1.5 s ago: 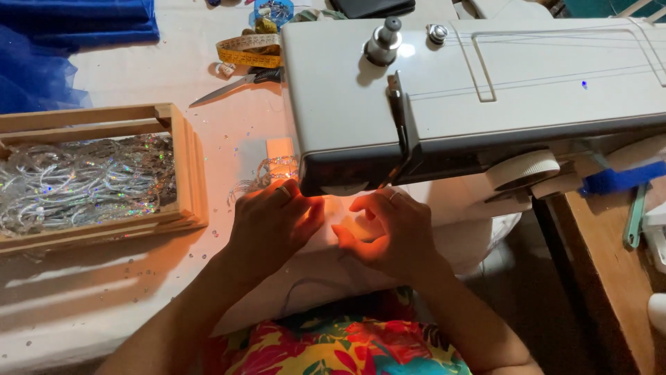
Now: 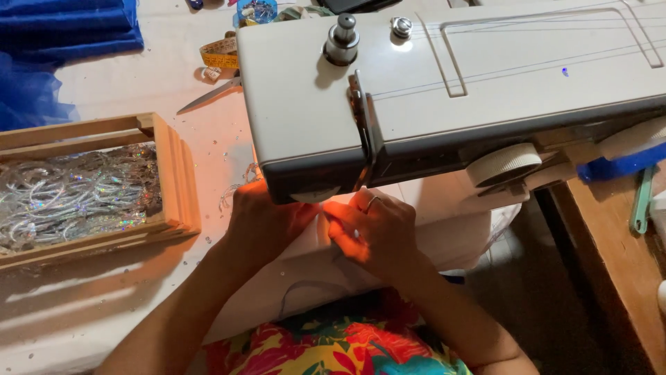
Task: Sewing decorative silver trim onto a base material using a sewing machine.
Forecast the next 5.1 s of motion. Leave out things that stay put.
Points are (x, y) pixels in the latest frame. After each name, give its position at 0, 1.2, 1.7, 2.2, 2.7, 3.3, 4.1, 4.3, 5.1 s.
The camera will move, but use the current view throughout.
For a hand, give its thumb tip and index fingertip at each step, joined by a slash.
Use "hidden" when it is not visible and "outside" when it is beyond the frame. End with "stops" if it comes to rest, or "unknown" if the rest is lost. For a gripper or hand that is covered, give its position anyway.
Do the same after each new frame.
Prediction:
sheer white ribbon: (323, 224) (318, 223) (318, 223) (316, 222) (317, 223) (318, 223) (319, 223) (318, 223) (304, 223)
right hand: (331, 218)/(331, 210) (329, 212)/(333, 203) (327, 211)/(335, 203) (326, 214)/(335, 205) (326, 217)/(334, 206) (326, 218)/(331, 205) (325, 218)/(330, 205) (326, 217)/(333, 206) (330, 210)/(344, 218)

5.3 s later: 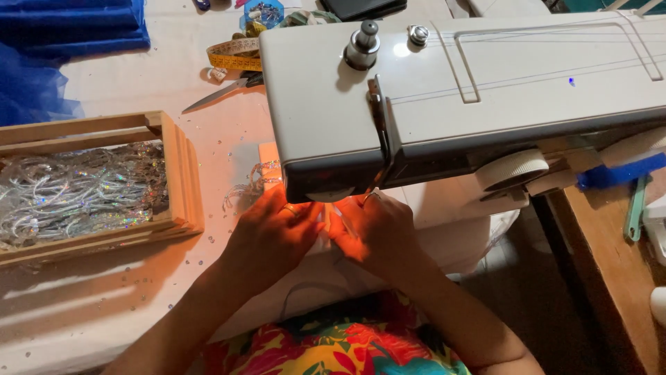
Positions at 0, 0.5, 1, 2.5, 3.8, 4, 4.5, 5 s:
left hand: (324, 218)/(319, 212) (316, 218)/(308, 213) (317, 217)/(308, 219) (312, 216)/(304, 223) (308, 214)/(303, 223) (304, 212)/(302, 224) (307, 214)/(303, 222) (312, 214)/(303, 220)

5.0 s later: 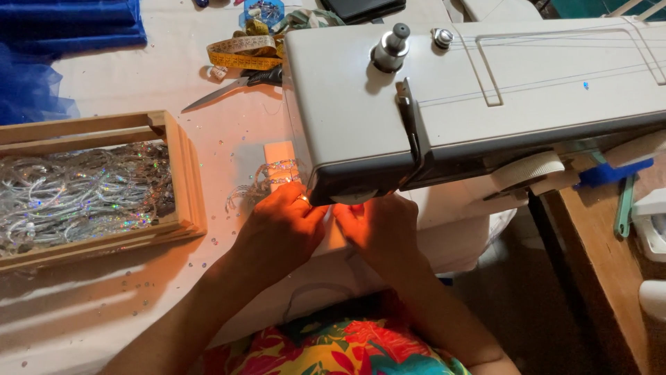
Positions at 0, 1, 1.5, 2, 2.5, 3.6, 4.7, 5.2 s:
sheer white ribbon: (329, 223) (330, 224) (329, 223) (328, 224) (329, 224) (331, 226) (349, 192) (340, 192)
left hand: (321, 214)/(312, 220) (319, 213)/(313, 222) (322, 211)/(306, 229) (324, 211)/(307, 226) (324, 209)/(309, 224) (317, 216)/(311, 226) (344, 242)/(327, 204) (346, 245)/(328, 203)
right hand: (344, 201)/(359, 222) (343, 203)/(362, 225) (344, 207)/(358, 219) (341, 209)/(358, 219) (340, 210)/(357, 222) (343, 218)/(354, 230) (352, 198)/(368, 202) (346, 198)/(355, 193)

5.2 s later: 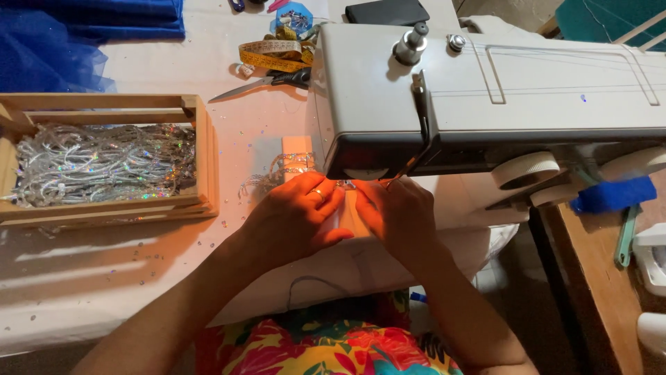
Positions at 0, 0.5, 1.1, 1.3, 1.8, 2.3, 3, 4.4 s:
silver sequin fringe trim: (291, 167) (292, 165) (292, 165) (291, 163) (301, 171) (304, 170) (306, 169) (294, 172)
left hand: (351, 235)/(337, 193) (350, 231)/(335, 194) (348, 232)/(339, 192) (344, 220)/(334, 189) (327, 233)/(316, 200) (291, 192)/(291, 178) (285, 172)/(289, 165) (109, 153)/(111, 147)
right hand: (354, 191)/(364, 187) (363, 186)/(368, 187) (355, 196)/(350, 185) (350, 195)/(350, 185) (349, 194)/(344, 182) (351, 194)/(345, 183) (350, 195)/(346, 187) (382, 211)/(381, 202)

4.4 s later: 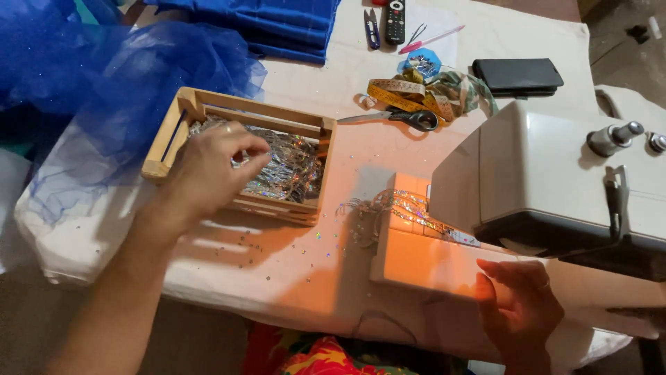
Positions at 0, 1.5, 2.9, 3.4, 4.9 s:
single silver sequin strand: hidden (313, 204) (349, 242) (345, 234) (345, 221)
sheer white ribbon: (463, 237) (463, 237) (463, 237) (463, 237) (434, 265)
left hand: (266, 157)/(267, 151) (305, 223)/(314, 219) (371, 272)/(386, 269) (398, 309)/(405, 301) (434, 245)/(418, 251)
right hand: (485, 273)/(487, 264) (461, 320)/(455, 297) (395, 305)/(395, 297) (415, 312)/(419, 312) (450, 264)/(470, 255)

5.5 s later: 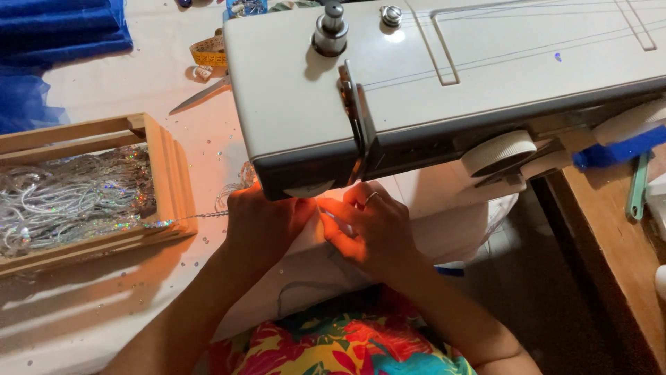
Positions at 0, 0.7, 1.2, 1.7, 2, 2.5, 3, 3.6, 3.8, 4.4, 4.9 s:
left hand: (297, 192)/(280, 222) (294, 198)/(282, 220) (293, 200)/(285, 215) (291, 198)/(288, 215) (290, 203)/(287, 218) (291, 203)/(289, 218) (290, 203)/(287, 218) (290, 199)/(288, 221) (289, 200)/(287, 219) (293, 195)/(286, 215) (294, 200)/(292, 214)
right hand: (324, 216)/(326, 205) (320, 214)/(328, 205) (319, 215)/(328, 205) (317, 217)/(325, 204) (320, 218)/(323, 203) (321, 219)/(323, 202) (321, 222)/(325, 204) (320, 221)/(327, 207) (320, 222)/(325, 206) (323, 217)/(341, 197) (329, 201)/(335, 202)

